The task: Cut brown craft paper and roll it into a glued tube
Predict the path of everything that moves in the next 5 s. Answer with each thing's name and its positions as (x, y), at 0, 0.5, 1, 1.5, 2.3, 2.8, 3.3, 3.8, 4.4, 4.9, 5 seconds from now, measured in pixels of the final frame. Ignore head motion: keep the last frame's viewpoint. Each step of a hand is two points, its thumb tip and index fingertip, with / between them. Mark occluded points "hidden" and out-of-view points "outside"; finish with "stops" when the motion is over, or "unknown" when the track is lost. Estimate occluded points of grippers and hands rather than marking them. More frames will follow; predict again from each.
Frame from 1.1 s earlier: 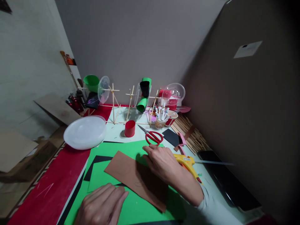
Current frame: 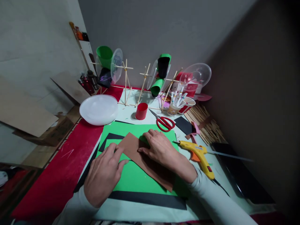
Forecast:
brown craft paper: (144, 160) (146, 161) (145, 161) (167, 152) (178, 155) (194, 131) (177, 150) (164, 144) (171, 140) (169, 140) (168, 140)
left hand: (123, 158)/(124, 151) (123, 155)/(131, 150) (124, 156)/(124, 147) (134, 154)/(131, 150) (160, 133)/(153, 139) (157, 132)/(152, 131) (142, 120)/(144, 118) (138, 115)/(121, 96) (155, 131)/(147, 116) (152, 129)/(146, 123) (153, 128)/(146, 125)
right hand: (140, 149)/(146, 143) (135, 145)/(139, 140) (128, 139)/(131, 136) (177, 116)/(178, 124) (187, 119)/(184, 129) (206, 126)/(196, 129) (183, 168)/(186, 160) (195, 163)/(183, 163) (174, 130)/(171, 135) (171, 132)/(174, 139) (170, 133)/(174, 140)

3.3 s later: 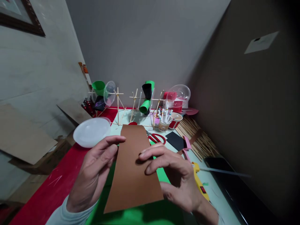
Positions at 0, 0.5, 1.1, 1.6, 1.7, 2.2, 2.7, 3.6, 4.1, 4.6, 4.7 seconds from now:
brown craft paper: (133, 167) (127, 163) (141, 159) (139, 160) (138, 161) (135, 163) (135, 165) (138, 165) (150, 152) stops
left hand: (117, 141)/(123, 139) (117, 137)/(107, 120) (132, 151)/(128, 137) (129, 149)/(127, 143) (130, 148)/(127, 145) (130, 150)/(123, 147) (130, 151)/(121, 149) (134, 149)/(126, 149) (146, 158)/(140, 151) (145, 160)/(140, 171) (145, 159)/(138, 168)
right hand: (147, 186)/(145, 177) (153, 180)/(146, 180) (151, 148)/(151, 153) (149, 150)/(154, 157) (149, 151)/(153, 159) (147, 153)/(153, 147) (145, 155)/(147, 151) (149, 149)/(148, 154) (161, 139)/(160, 145) stops

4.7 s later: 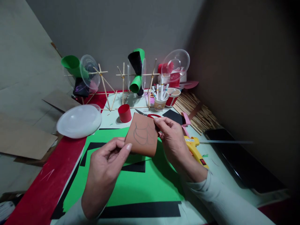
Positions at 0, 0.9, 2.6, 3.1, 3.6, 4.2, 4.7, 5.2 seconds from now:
brown craft paper: (142, 134) (140, 162) (124, 119) (122, 120) (123, 119) (137, 131) (136, 136) (141, 166)
left hand: (135, 143)/(128, 153) (135, 144)/(136, 145) (117, 116)/(118, 116) (118, 116)/(119, 117) (117, 115)/(118, 115) (125, 130)/(120, 139) (125, 135)/(119, 142) (134, 149)/(128, 153)
right hand: (153, 118)/(154, 126) (136, 140)/(138, 145) (134, 119)/(123, 106) (133, 121)/(123, 110) (131, 121)/(123, 105) (144, 124)/(142, 123) (148, 126)/(149, 111) (140, 143)/(141, 148)

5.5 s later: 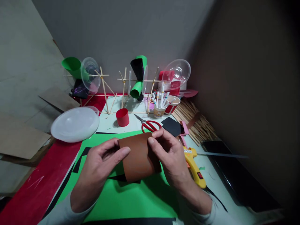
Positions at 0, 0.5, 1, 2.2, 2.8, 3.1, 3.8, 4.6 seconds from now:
brown craft paper: (139, 157) (131, 155) (131, 143) (125, 149) (123, 151) (120, 149) (120, 146) (84, 149)
left hand: (131, 146)/(129, 148) (122, 148)/(125, 152) (117, 160)/(119, 148) (118, 136)/(111, 121) (119, 137)/(115, 125) (116, 134)/(112, 128) (130, 147)/(124, 126) (96, 151)/(83, 124)
right hand: (149, 138)/(152, 142) (147, 140)/(147, 141) (147, 140)/(145, 142) (141, 153)/(141, 143) (139, 154)/(131, 146) (136, 153)/(125, 143) (134, 151)/(126, 140) (149, 128)/(150, 123)

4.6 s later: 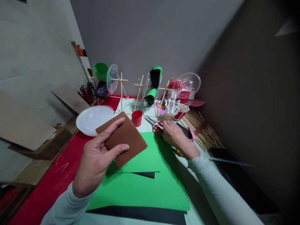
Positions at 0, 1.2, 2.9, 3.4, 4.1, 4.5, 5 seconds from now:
brown craft paper: (123, 139) (123, 138) (125, 139) (127, 140) (129, 142) (135, 146) (140, 149)
red-handled scissors: (157, 126) (157, 161) (156, 161) (158, 161) stops
left hand: (131, 142)/(122, 119) (129, 141)/(115, 120) (134, 143)/(116, 121) (135, 143)/(120, 120) (136, 145)/(122, 123) (140, 149)/(129, 127) (146, 153)/(137, 131)
right hand: (160, 131)/(161, 126) (152, 173)/(148, 161) (151, 168)/(153, 170) (157, 164)/(157, 170) (155, 163)/(158, 169) (156, 158)/(157, 167) (152, 167)/(155, 169)

